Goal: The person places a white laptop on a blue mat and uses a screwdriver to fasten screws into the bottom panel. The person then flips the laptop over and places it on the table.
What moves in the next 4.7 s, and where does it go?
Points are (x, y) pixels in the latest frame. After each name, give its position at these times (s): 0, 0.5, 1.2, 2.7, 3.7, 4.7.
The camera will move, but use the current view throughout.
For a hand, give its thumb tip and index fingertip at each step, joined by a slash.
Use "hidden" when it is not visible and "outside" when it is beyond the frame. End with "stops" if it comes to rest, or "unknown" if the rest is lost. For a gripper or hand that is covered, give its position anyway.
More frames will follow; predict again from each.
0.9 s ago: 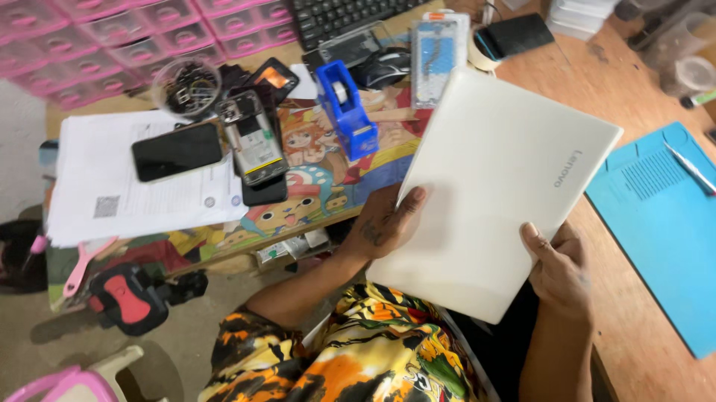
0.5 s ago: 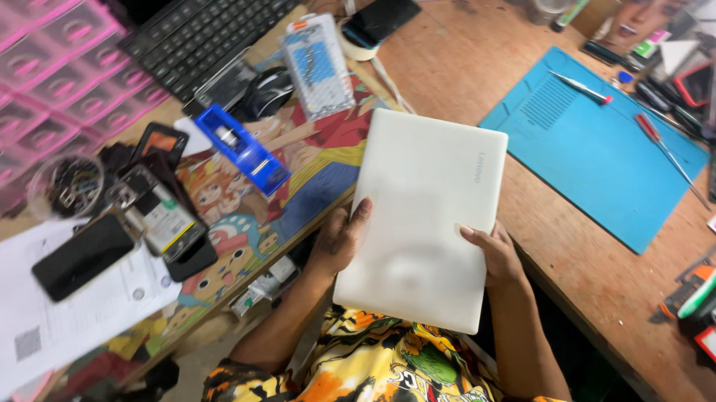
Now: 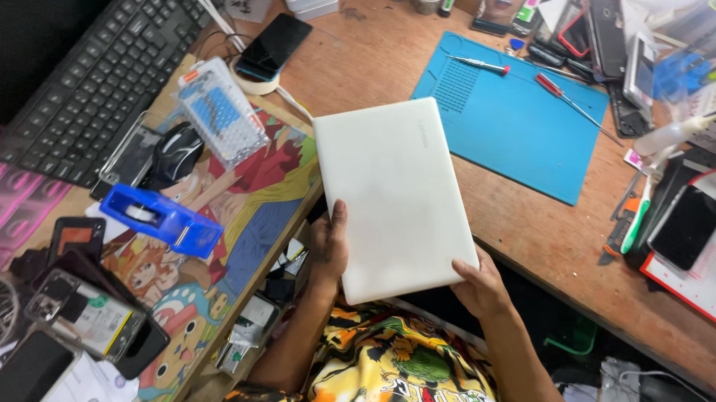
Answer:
white Lenovo laptop: (394, 199) (405, 193) (391, 66) (366, 71) stops
left hand: (338, 202)/(354, 234) (358, 184)/(370, 197) (351, 182)/(365, 176) (437, 142)/(441, 140) stops
right hand: (456, 262)/(442, 237) (440, 247)/(436, 229) (403, 96)/(406, 101) (495, 161)/(496, 154) (505, 158)/(506, 153) (506, 155)/(508, 152)

